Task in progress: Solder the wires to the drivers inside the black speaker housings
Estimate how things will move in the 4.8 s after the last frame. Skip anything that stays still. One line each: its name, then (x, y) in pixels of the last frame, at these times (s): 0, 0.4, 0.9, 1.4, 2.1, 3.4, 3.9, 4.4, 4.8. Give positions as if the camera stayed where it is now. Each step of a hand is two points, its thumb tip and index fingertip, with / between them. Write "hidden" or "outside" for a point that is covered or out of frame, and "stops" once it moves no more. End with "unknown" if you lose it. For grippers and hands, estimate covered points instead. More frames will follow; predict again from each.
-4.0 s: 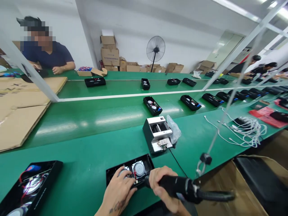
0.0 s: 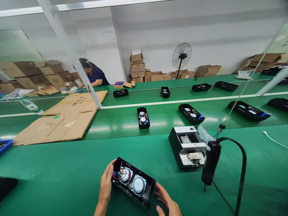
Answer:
black speaker housing with two drivers: (133, 183) (156, 182) (156, 182) (156, 181) (157, 183) (153, 171) (153, 170) (155, 170) (157, 172)
left hand: (112, 165)/(116, 160) (139, 186)/(139, 179) (140, 187)/(141, 190) (144, 178)/(144, 180) (144, 195)/(147, 189) (148, 175)/(139, 167) (148, 176)/(139, 167) (149, 176)/(140, 168) (148, 187)/(145, 180)

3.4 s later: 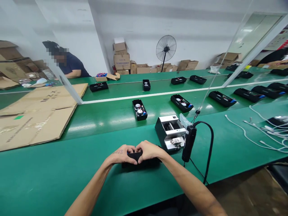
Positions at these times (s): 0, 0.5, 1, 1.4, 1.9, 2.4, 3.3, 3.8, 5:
black electric screwdriver: (189, 144) (189, 144) (189, 144) (189, 144) (191, 143) (208, 142) (177, 158) (154, 170) hidden
black speaker housing with two drivers: (141, 160) (142, 159) (143, 159) (145, 160) (145, 168) (143, 167) (146, 167) (146, 167) (144, 169)
left hand: (136, 165)/(128, 159) (136, 165)/(128, 159) (137, 165)/(129, 160) (137, 175)/(134, 169) (138, 179)/(134, 180) (139, 178)/(136, 178) (142, 179)/(143, 175) (142, 177)/(146, 169) (141, 181)/(138, 179)
right hand: (138, 165)/(136, 158) (141, 164)/(135, 158) (137, 166)/(135, 158) (138, 172)/(134, 164) (186, 141)/(191, 138) (190, 138)/(196, 136) unknown

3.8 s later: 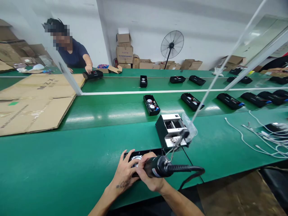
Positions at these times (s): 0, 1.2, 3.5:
left hand: (139, 171)/(144, 165) (139, 176)/(135, 174) (146, 176)/(145, 171)

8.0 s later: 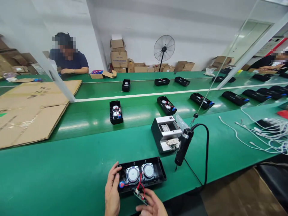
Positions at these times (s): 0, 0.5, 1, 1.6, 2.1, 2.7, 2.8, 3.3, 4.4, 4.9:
black electric screwdriver: (184, 147) (184, 147) (184, 147) (184, 147) (184, 147) (184, 147) (184, 147) (184, 147) (199, 141) (202, 163)
black speaker housing with two drivers: (141, 174) (142, 175) (144, 174) (143, 173) (140, 164) (140, 164) (140, 164) (143, 165) (142, 169) (143, 168)
left hand: (117, 172)/(121, 169) (130, 177)/(132, 178) (132, 191)/(135, 182) (131, 189)/(136, 182) (134, 176)/(128, 171) (135, 175)/(129, 170) (135, 175)/(129, 170) (135, 180)/(133, 176) (141, 180)/(135, 181) (142, 182)/(135, 181)

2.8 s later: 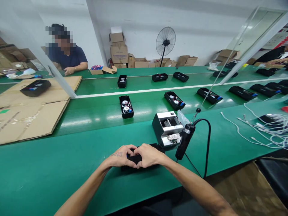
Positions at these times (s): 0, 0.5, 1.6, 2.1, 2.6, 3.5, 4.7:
black electric screwdriver: (185, 142) (185, 142) (200, 136) (203, 157) (159, 164) (183, 161) (187, 165)
black speaker housing with two drivers: (141, 158) (144, 159) (143, 162) (144, 162) (144, 162) (141, 163) (139, 163)
left hand: (137, 168)/(131, 163) (136, 173)/(135, 169) (142, 173)/(137, 173) (143, 175)/(137, 174) (143, 172)/(142, 169) (139, 175)/(135, 175) (145, 173)/(147, 168)
right hand: (137, 168)/(134, 158) (138, 171)/(135, 163) (184, 130)/(191, 128) (177, 160)/(179, 150) (138, 170)/(143, 161) (168, 151)/(175, 148) (167, 161)/(171, 156)

